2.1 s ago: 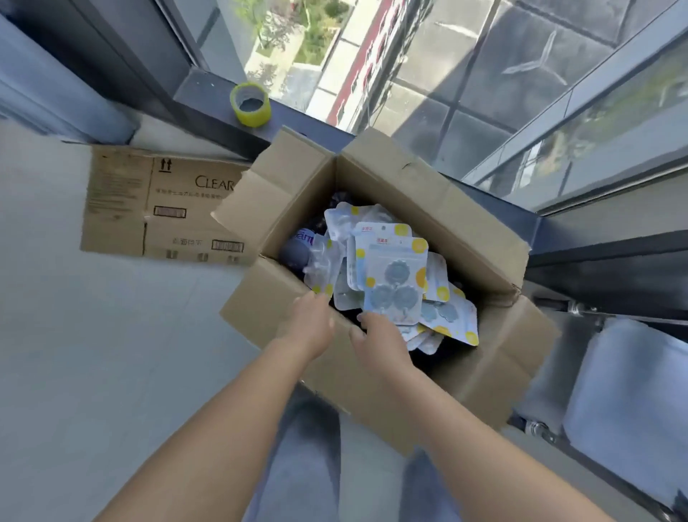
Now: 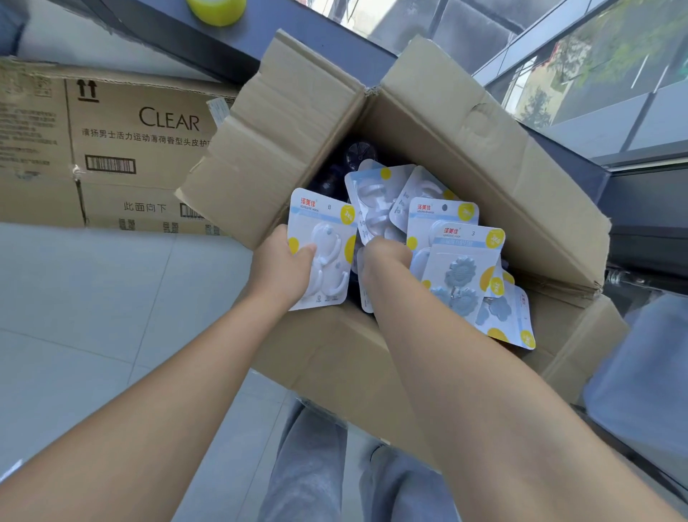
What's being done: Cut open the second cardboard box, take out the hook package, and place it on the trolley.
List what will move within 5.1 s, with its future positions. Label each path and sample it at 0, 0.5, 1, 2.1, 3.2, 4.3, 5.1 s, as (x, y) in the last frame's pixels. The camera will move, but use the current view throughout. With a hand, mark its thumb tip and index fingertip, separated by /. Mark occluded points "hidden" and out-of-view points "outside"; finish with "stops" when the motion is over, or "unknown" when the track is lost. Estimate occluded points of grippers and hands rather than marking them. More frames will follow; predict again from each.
white oval hook package: (320, 250) (306, 254) (356, 262) outside outside outside outside
white hook package: (376, 200) (363, 208) hidden hidden hidden outside hidden
left hand: (307, 240)/(307, 239) (292, 240)/(293, 233) (296, 200)/(363, 230) outside outside outside outside
right hand: (375, 241)/(375, 246) (383, 254)/(379, 247) (409, 322)/(416, 331) outside outside outside outside

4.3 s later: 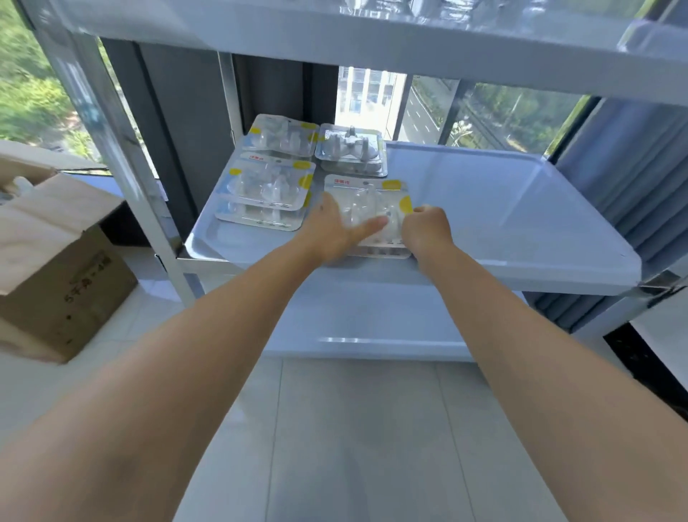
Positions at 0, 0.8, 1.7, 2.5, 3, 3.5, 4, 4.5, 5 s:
white oval hook package: (368, 213) (358, 200) (355, 194) (369, 223) stops
left hand: (387, 219)/(332, 207) (351, 232)/(330, 222) (344, 231)/(318, 210) (245, 58)/(233, 64) unknown
right hand: (408, 220)/(408, 222) (362, 235)/(386, 191) (356, 226)/(383, 189) (296, 47)/(326, 79) unknown

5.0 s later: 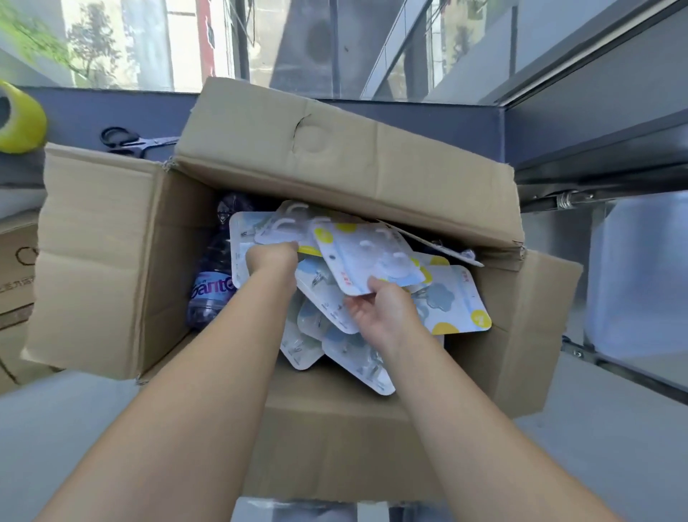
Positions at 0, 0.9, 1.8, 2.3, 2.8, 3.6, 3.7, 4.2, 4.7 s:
white oval hook package: (368, 256) (485, 266) outside outside outside outside outside outside outside
white oval hook package: (290, 227) (404, 383) (414, 422) hidden hidden hidden hidden hidden outside
left hand: (293, 246)/(287, 246) (335, 417)/(355, 339) (427, 377)/(451, 357) outside/(589, 435) outside outside outside outside outside
right hand: (362, 278)/(357, 269) (513, 322)/(494, 293) outside (587, 460)/(573, 366) outside outside outside outside outside

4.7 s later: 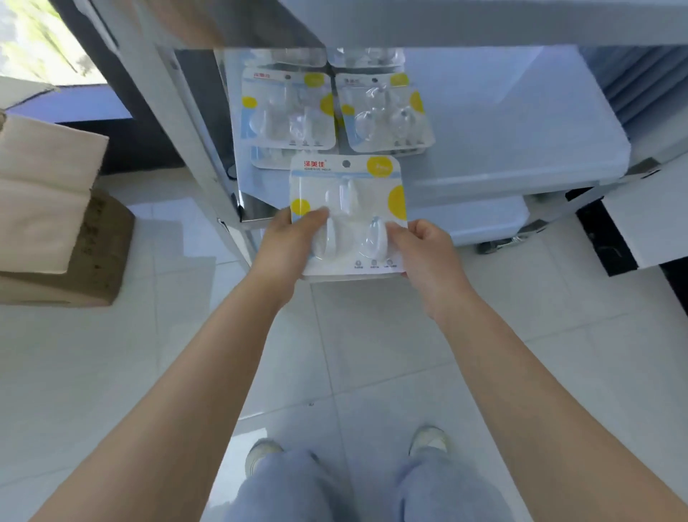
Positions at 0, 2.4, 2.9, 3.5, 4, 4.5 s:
white oval hook package: (348, 215) hidden (388, 70) stops
white oval hook package: (349, 278) hidden hidden outside (279, 4) (272, 7)

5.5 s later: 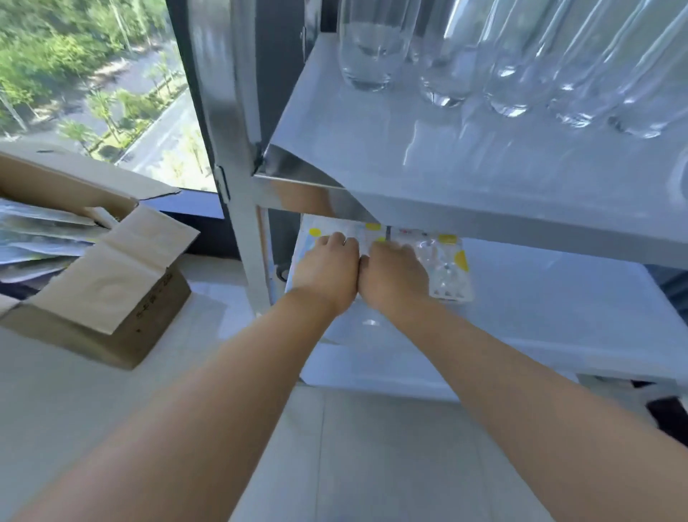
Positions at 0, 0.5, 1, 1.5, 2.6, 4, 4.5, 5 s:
left hand: (351, 254)/(348, 242) outside/(318, 495) unknown
right hand: (368, 251)/(372, 255) (384, 512)/outside unknown

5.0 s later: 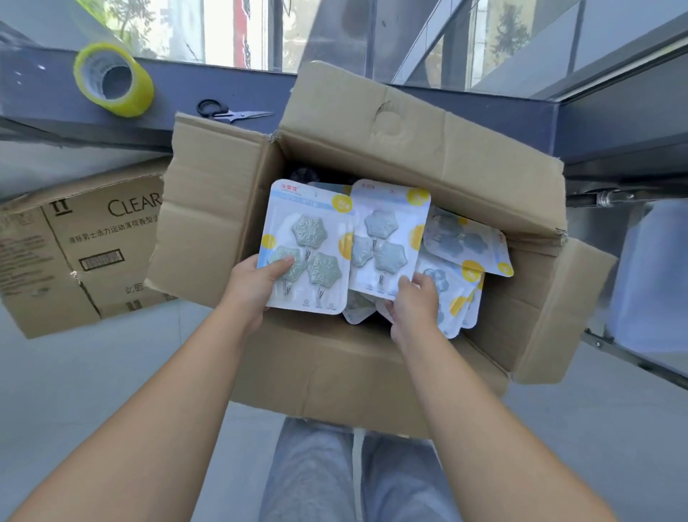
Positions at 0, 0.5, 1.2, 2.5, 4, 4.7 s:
green hexagon hook package: (307, 248) (544, 373) outside outside outside outside
left hand: (294, 258)/(296, 255) (428, 306)/(443, 309) outside outside outside outside
right hand: (403, 280)/(402, 273) (510, 375)/(519, 384) outside outside outside outside

